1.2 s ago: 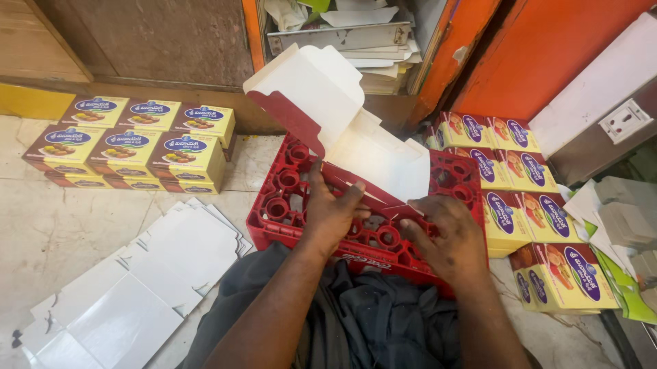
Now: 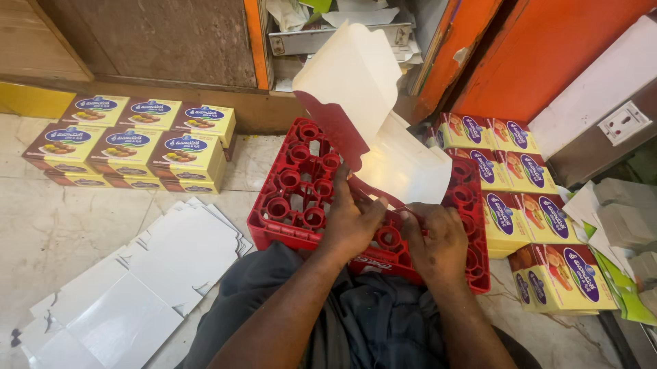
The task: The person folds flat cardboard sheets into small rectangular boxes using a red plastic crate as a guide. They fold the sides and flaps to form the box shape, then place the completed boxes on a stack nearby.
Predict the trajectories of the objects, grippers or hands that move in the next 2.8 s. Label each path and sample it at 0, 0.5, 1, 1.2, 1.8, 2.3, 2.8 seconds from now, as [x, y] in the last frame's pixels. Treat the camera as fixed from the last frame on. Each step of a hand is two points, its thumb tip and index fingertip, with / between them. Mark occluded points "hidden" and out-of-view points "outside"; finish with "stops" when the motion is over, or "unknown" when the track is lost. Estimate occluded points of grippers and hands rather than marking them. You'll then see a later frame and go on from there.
yellow and maroon cardboard box: [378, 144] [350, 172] [385, 169] [417, 169] [417, 170] [403, 179] [404, 203]
left hand: [384, 202]/[346, 166] [325, 164]/[286, 164] [372, 186]/[330, 137] [406, 222]/[390, 163] [391, 213]/[400, 184] [402, 222]/[394, 180] [384, 216]/[374, 203]
right hand: [405, 214]/[410, 210] [380, 231]/[378, 215] [438, 195]/[455, 184] [434, 202]/[462, 183] [431, 213]/[471, 178] [415, 222]/[441, 190] [444, 214]/[450, 184]

